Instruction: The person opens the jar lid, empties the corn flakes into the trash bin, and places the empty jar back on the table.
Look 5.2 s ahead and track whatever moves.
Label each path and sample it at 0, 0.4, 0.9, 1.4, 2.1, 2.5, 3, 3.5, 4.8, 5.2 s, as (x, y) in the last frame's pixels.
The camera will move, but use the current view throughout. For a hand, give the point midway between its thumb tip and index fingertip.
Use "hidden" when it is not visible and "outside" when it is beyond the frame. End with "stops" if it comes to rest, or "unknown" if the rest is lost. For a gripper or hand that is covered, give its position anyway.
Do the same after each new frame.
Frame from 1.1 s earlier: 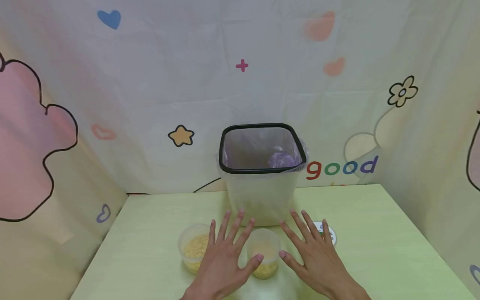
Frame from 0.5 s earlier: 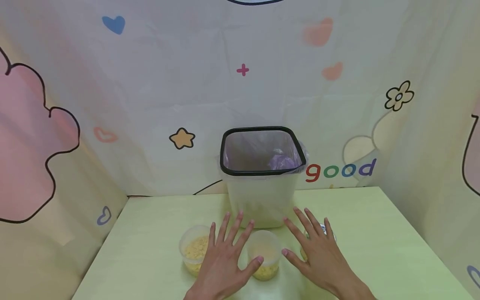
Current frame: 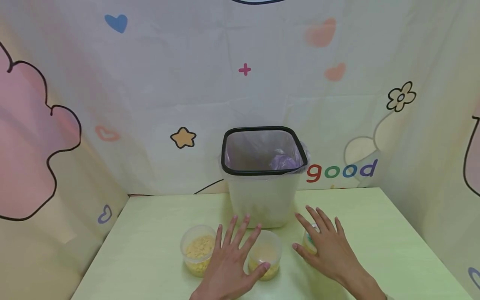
small clear jar of corn flakes: (316, 247) (316, 247) (316, 247) (314, 249) (311, 241) (308, 234) (305, 226) (298, 219) (268, 226) (266, 228)
round jar lid with red and teal label: (319, 236) (319, 236) (319, 236) (320, 236) (319, 232) (320, 228) (318, 224) (311, 218) (286, 223) (283, 224)
left hand: (265, 238) (269, 239) (272, 240) (273, 242) (272, 238) (274, 237) (274, 233) (274, 227) (274, 219) (272, 218)
right hand: (293, 225) (298, 226) (300, 229) (303, 229) (302, 223) (302, 219) (300, 212) (294, 206) (268, 212) (265, 214)

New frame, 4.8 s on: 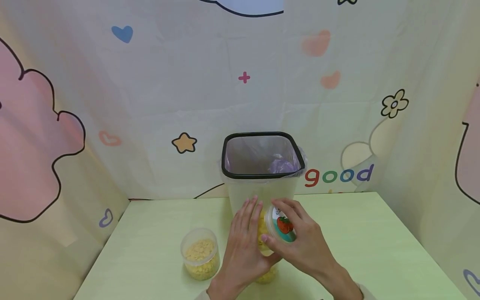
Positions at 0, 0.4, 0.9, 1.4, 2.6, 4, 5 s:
small clear jar of corn flakes: (267, 227) (265, 229) (262, 230) (261, 231) (259, 234) stops
round jar lid with red and teal label: (283, 224) (281, 226) (278, 226) (276, 227) (275, 233) stops
left hand: (273, 222) (271, 221) (269, 222) (266, 224) (264, 227) stops
right hand: (267, 214) (264, 216) (261, 218) (266, 213) (263, 225) (269, 215) (265, 225)

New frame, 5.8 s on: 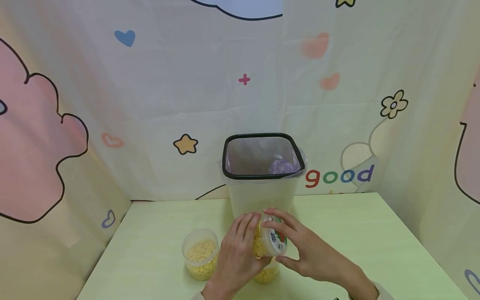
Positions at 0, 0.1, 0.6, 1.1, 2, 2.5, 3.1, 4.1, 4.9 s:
right hand: (268, 237) (268, 235) (271, 213) (266, 217) (265, 233) (262, 234) (267, 213) (264, 229) (266, 217)

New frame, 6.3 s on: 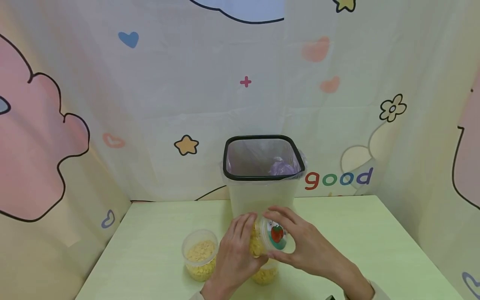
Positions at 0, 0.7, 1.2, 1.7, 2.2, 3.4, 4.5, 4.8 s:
round jar lid with red and teal label: (275, 234) (294, 230) (311, 234) (317, 242) (319, 251) (318, 259) stops
left hand: (263, 229) (262, 227) (260, 226) (260, 227) (260, 227) (259, 227) (258, 224) (256, 221)
right hand: (265, 230) (281, 224) (295, 227) (302, 235) (306, 244) (305, 251) (293, 232) (289, 227)

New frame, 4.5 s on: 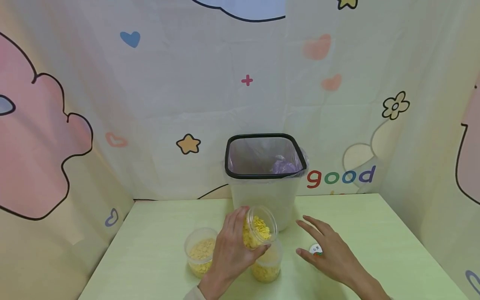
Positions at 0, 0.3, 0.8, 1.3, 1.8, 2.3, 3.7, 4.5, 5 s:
small clear jar of corn flakes: (256, 228) (254, 226) (248, 218) (240, 202) (235, 190) (232, 182) (233, 153) (231, 142) (231, 139)
left hand: (260, 222) (258, 220) (252, 212) (243, 198) (238, 187) (235, 180) (237, 153) (235, 142) (236, 138)
right hand: (295, 230) (291, 225) (292, 211) (294, 190) (296, 175) (299, 161) (295, 151) stops

